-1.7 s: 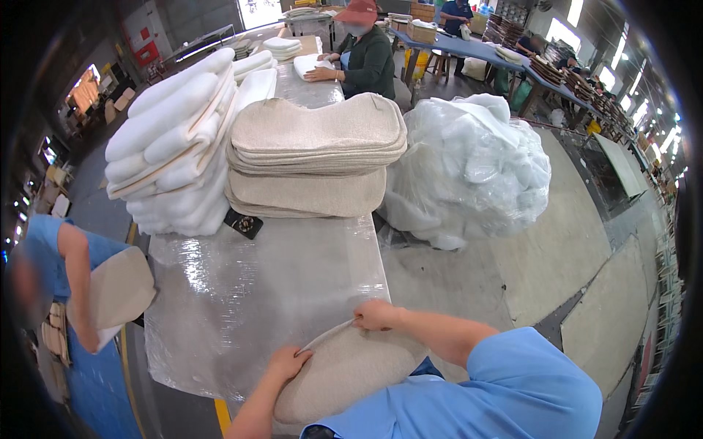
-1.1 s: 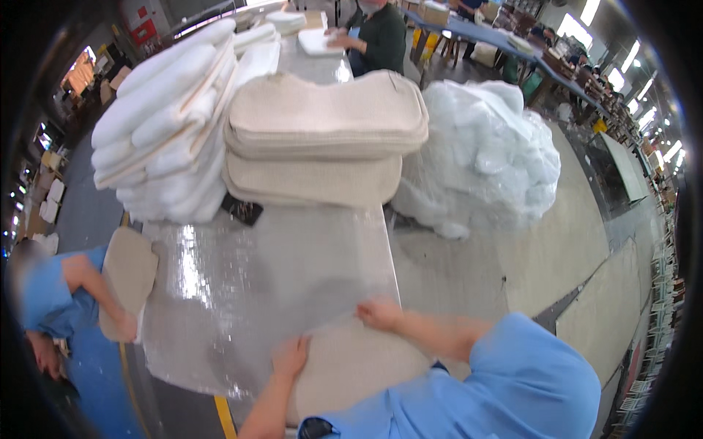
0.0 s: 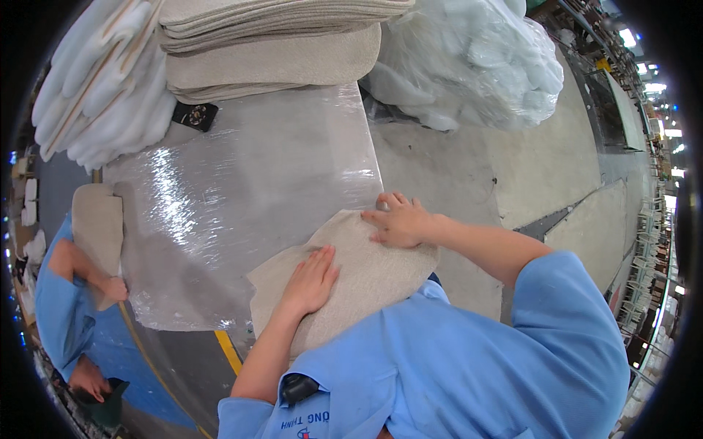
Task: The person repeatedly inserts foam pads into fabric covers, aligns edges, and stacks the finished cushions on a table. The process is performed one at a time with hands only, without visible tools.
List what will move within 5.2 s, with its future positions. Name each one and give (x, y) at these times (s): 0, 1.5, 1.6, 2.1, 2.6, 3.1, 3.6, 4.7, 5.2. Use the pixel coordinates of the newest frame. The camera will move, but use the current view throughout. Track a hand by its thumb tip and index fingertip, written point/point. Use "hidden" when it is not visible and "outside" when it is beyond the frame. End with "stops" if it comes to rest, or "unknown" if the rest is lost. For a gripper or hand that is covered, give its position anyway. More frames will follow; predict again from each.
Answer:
foam cushion in beige fabric cover: (346, 280) (327, 272) (321, 263) (317, 259) (338, 275) (344, 282) (349, 284) (324, 210) (337, 201)
left hand: (335, 267)/(328, 247) (232, 286)/(251, 280) (221, 277)/(240, 270) (216, 275)/(234, 264) (249, 320)/(262, 322) (257, 304)/(272, 312) (258, 289)/(263, 301) (230, 125)/(254, 108) (277, 136)/(280, 129)
right hand: (373, 240)/(368, 214) (386, 176)/(367, 209) (387, 168)/(367, 200) (392, 166)/(373, 193) (408, 236)/(412, 218) (392, 228)/(413, 228) (386, 215)/(403, 225) (367, 254)/(365, 226) (304, 102)/(300, 83)

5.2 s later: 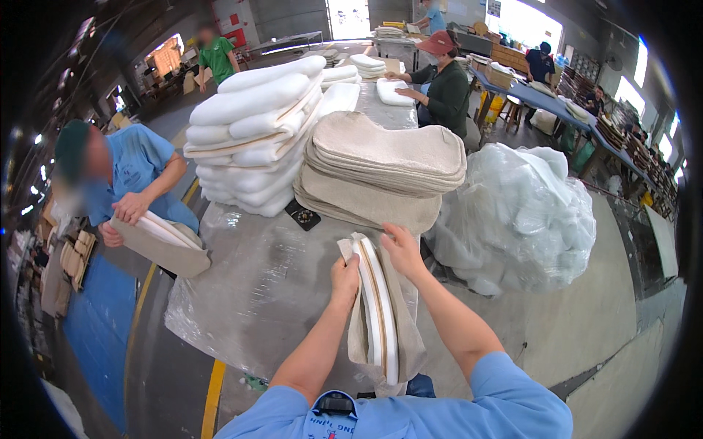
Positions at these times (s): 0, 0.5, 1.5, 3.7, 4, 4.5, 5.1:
foam cushion in beige fabric cover: (380, 313) (384, 313) (397, 308) (423, 306) (412, 294) (404, 285) (399, 295)
left hand: (357, 254)/(360, 251) (355, 249)/(356, 249) (352, 252)/(369, 253) (412, 295)/(430, 305) (394, 270)/(411, 280) (376, 222)/(389, 226) (383, 255)/(375, 239)
right hand: (381, 237)/(383, 225) (368, 249)/(369, 245) (379, 247)/(377, 248) (430, 281)/(429, 272) (411, 275)/(420, 271) (394, 254)/(390, 250) (390, 251)/(388, 229)

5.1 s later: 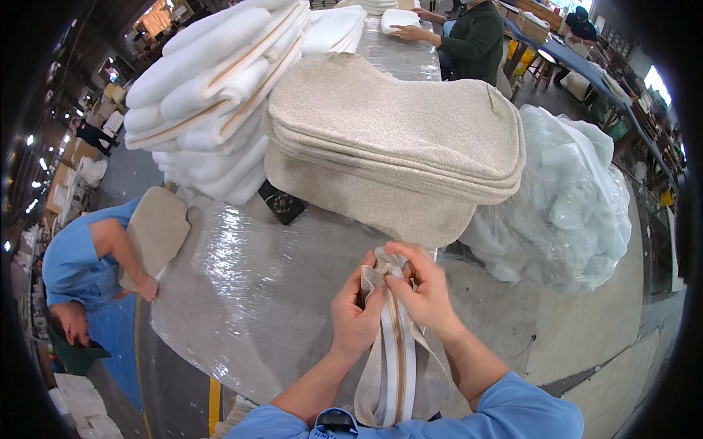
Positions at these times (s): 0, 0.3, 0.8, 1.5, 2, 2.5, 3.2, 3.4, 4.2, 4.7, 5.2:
foam cushion in beige fabric cover: (398, 351) (401, 349) (401, 349) (405, 353) (406, 350) (396, 377) (379, 361) (377, 362) (390, 345) (382, 347) (401, 356)
left hand: (381, 287)/(372, 258) (377, 277)/(380, 263) (376, 286)/(375, 280) (387, 285)/(387, 277) (400, 236)/(407, 252) (382, 248)/(386, 264) (351, 240)/(376, 255) (352, 261)/(378, 266) (376, 247)/(390, 269) (366, 242)/(389, 247) (394, 300)/(412, 308)
right hand: (392, 281)/(391, 248) (394, 274)/(389, 263) (394, 279)/(388, 251) (387, 282)/(372, 273) (385, 288)/(382, 285) (381, 295)/(374, 294) (356, 288)/(359, 289) (367, 298)/(368, 297) (388, 309)/(386, 311) (383, 291)/(379, 295) (413, 319)/(407, 320)

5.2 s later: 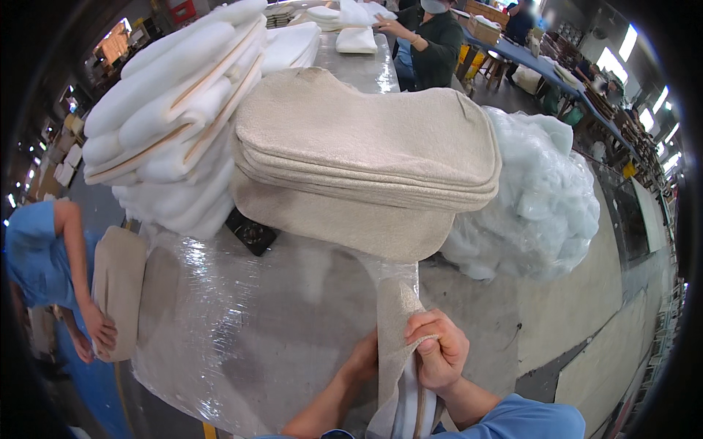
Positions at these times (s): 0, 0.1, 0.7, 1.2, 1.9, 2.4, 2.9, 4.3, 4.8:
foam cushion in beige fabric cover: (404, 373) (402, 369) (383, 361) (399, 363) (409, 370) (404, 370) (405, 370) (407, 351) (408, 364)
left hand: (383, 319)/(401, 323) (381, 299)/(401, 307) (349, 255)/(378, 267) (369, 284)/(385, 291) (374, 271)/(393, 289) (395, 344)/(369, 286) (374, 309)/(374, 302) (370, 227)/(379, 234) (387, 313)/(376, 281)
right hand: (419, 338)/(410, 339) (417, 333)/(408, 335) (392, 317)/(387, 322) (409, 337)/(404, 339) (405, 323)/(399, 326) (396, 318)/(406, 277) (391, 301)/(387, 295) (425, 249)/(380, 216) (408, 290)/(390, 258)

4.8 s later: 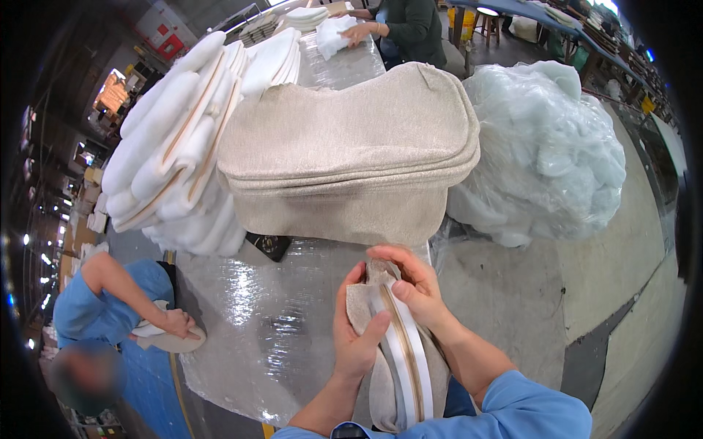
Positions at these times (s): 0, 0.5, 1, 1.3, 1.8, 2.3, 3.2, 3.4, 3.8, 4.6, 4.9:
foam cushion in beige fabric cover: (402, 351) (402, 356) (399, 353) (401, 351) (394, 358) (390, 350) (389, 337) (390, 336) (394, 340) (398, 345) (402, 345)
left hand: (375, 303)/(365, 272) (370, 291)/(367, 285) (360, 299)/(355, 293) (341, 271)/(352, 268) (383, 260)/(394, 277) (358, 267)/(385, 256) (358, 222)/(365, 215) (352, 226)/(363, 218) (365, 224)/(368, 210) (362, 282)/(362, 276) (376, 290)/(376, 285)
right hand: (394, 279)/(377, 248) (380, 290)/(382, 285) (369, 291)/(354, 281) (369, 296)/(364, 293) (380, 313)/(368, 314) (375, 311)/(374, 307) (371, 200)/(339, 211) (363, 204)/(334, 211) (381, 230)/(346, 212) (379, 281)/(377, 273) (389, 287)/(390, 284)

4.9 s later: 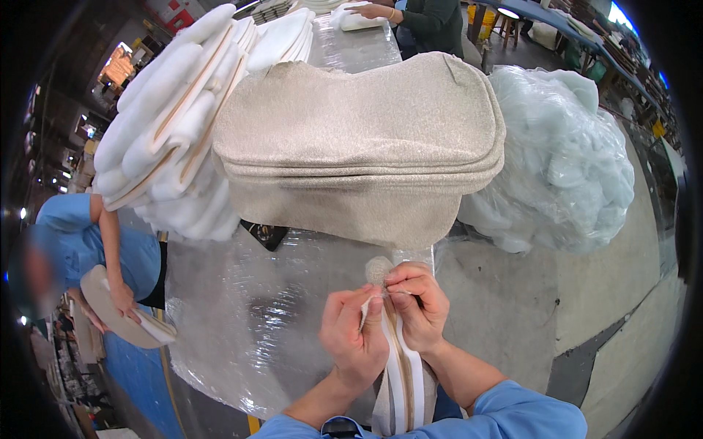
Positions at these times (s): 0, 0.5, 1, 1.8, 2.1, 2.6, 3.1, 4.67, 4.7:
foam cushion in beige fabric cover: (400, 357) (397, 362) (396, 359) (378, 349) (374, 368) (377, 354) (390, 373) (415, 360) (416, 360)
left hand: (377, 297)/(377, 290) (368, 303)/(363, 294) (374, 245)/(396, 256) (334, 241)/(338, 259) (266, 313)/(281, 323) (344, 427)/(308, 388) (368, 402)/(355, 361) (451, 218)/(460, 229) (450, 217)/(459, 228)
right hand: (391, 294)/(391, 290) (379, 292)/(361, 278) (373, 309)/(372, 305) (432, 379)/(438, 345) (488, 374)/(479, 353) (468, 230)/(436, 238) (436, 262)/(422, 241) (480, 226)/(460, 210) (478, 226)/(460, 209)

